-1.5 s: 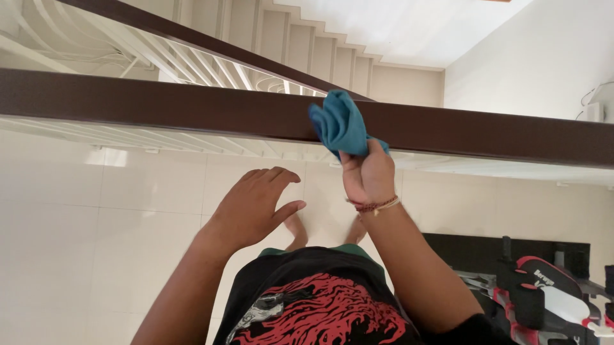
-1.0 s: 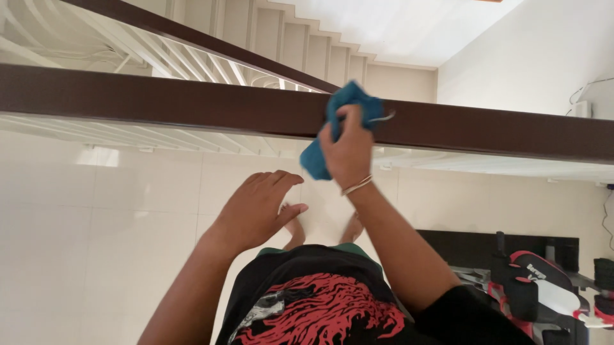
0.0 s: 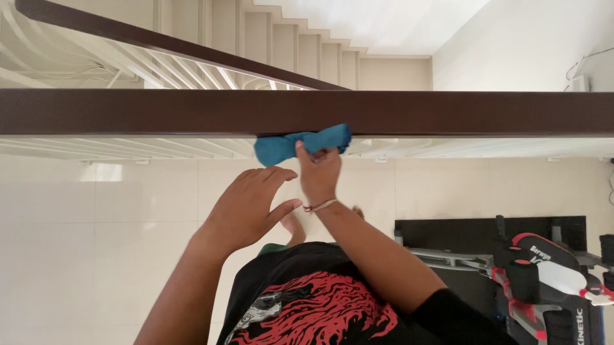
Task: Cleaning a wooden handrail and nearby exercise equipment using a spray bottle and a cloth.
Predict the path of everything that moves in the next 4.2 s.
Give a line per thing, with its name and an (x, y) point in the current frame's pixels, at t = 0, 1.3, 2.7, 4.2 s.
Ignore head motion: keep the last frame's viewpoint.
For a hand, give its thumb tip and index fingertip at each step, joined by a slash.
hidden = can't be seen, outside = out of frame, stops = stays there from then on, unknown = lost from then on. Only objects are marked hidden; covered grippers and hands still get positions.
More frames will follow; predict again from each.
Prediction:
blue cloth: (302, 145) (340, 149) (515, 147) (514, 118)
left hand: (297, 205)/(293, 177) (332, 196)/(328, 170) (445, 201)/(436, 176) (457, 201)/(450, 177)
right hand: (296, 144)/(304, 144) (352, 143)/(354, 141) (523, 140)/(532, 135) (502, 88)/(504, 93)

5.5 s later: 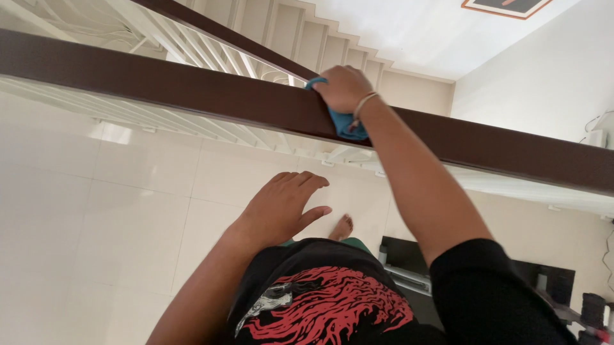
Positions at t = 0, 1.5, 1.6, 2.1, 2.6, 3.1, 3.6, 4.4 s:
blue cloth: (341, 117) (353, 104) (379, 110) (377, 111) (314, 100) (487, 134) (591, 158) (510, 168)
left hand: (327, 211)/(323, 186) (336, 204)/(336, 179) (346, 204)/(347, 178) (344, 210)/(344, 185) (325, 201)/(316, 188) (403, 208)/(396, 188) (444, 218)/(435, 198) (421, 218)/(415, 195)
right hand: (317, 84)/(328, 93) (343, 123)/(347, 93) (369, 127)/(374, 98) (368, 129)/(373, 100) (314, 125)/(308, 94) (475, 152)/(482, 125) (577, 169)/(588, 150) (541, 175)/(533, 174)

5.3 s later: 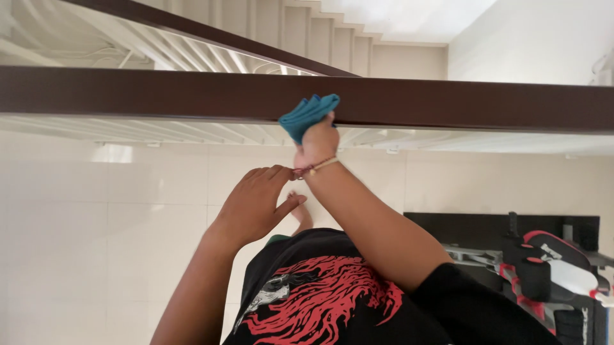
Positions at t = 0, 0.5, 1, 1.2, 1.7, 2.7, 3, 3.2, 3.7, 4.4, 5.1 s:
blue cloth: (308, 116) (289, 104) (301, 104) (374, 110) (529, 117) (534, 116) (600, 152) (481, 145) (483, 195) (465, 288) outside
left hand: (304, 199)/(297, 178) (279, 205)/(275, 185) (348, 207)/(340, 186) (380, 202)/(371, 180) (454, 196)/(444, 173) (483, 203)/(473, 179) (480, 208)/(469, 185) (481, 211)/(470, 188) (459, 232)/(439, 216) (460, 275)/(470, 269) outside
right hand: (332, 111)/(313, 108) (290, 89)/(282, 83) (287, 82)/(307, 90) (359, 84)/(373, 96) (521, 89)/(514, 93) (516, 133)/(527, 113) (582, 143)/outside (502, 143)/(503, 135) (476, 200)/(495, 164) (462, 323)/(468, 289) outside

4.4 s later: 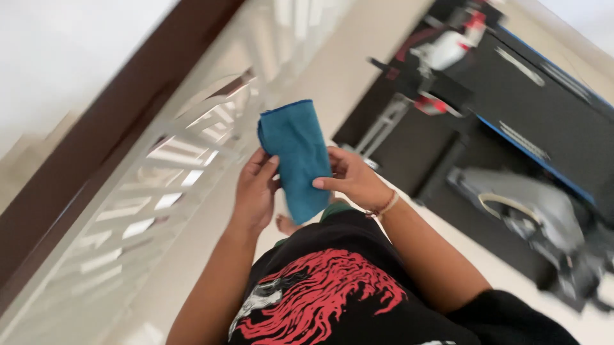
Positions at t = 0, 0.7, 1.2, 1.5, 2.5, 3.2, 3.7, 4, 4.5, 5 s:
blue cloth: (296, 159) (497, 135) (543, 90) (534, 85) (562, 53) (562, 45) (572, 17) (569, 11) (574, 2) outside
white spray bottle with red nozzle: (450, 48) (450, 48) (450, 48) (450, 48) (452, 47) (475, 37) (542, 14) (553, 19) outside outside
left hand: (277, 157)/(283, 144) (497, 128)/(491, 124) (536, 73)/(534, 76) (525, 67)/(520, 75) (466, 54)/(455, 43) (486, 25)/(481, 26) outside outside outside outside
right hand: (316, 181)/(308, 154) (502, 137)/(488, 131) (545, 110)/(537, 88) (534, 103)/(532, 83) (565, 55)/(558, 53) (568, 47)/(559, 46) (578, 22)/(567, 16) (574, 20)/(561, 10) (577, 11)/outside outside

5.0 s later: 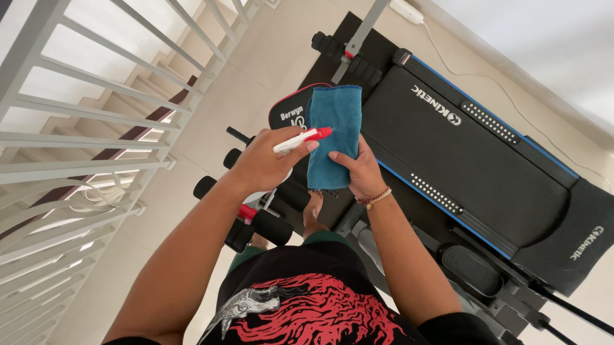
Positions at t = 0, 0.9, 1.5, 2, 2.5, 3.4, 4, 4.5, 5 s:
blue cloth: (334, 136) (339, 131) (342, 126) (333, 134) (342, 126) (343, 127) (366, 143) (360, 172) (352, 164)
white spray bottle with red nozzle: (278, 165) (287, 150) (294, 152) (290, 131) (298, 156) (297, 156) (290, 118) (301, 113) (299, 126)
left hand: (316, 144)/(309, 146) (318, 132)/(310, 136) (323, 147)/(315, 152) (316, 122)/(311, 121) (325, 154)/(317, 158) (326, 152)/(319, 151) (298, 112)/(292, 84) (304, 109)/(294, 95) (302, 139)/(284, 117)
right hand: (332, 154)/(337, 128) (349, 139)/(345, 121) (362, 125)/(346, 116) (355, 132)/(339, 123) (363, 124)/(347, 116) (363, 125)/(347, 118) (385, 142)/(369, 135) (378, 169)/(365, 164) (370, 160)/(356, 156)

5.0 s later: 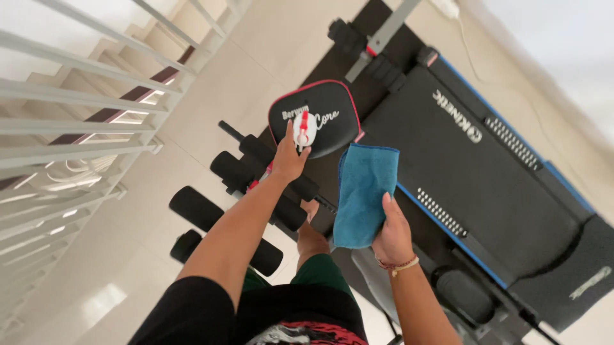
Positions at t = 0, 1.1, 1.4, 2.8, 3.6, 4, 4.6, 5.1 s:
blue cloth: (365, 195) outside outside outside outside outside outside outside
right hand: (388, 195)/(370, 184) outside outside outside outside outside outside outside

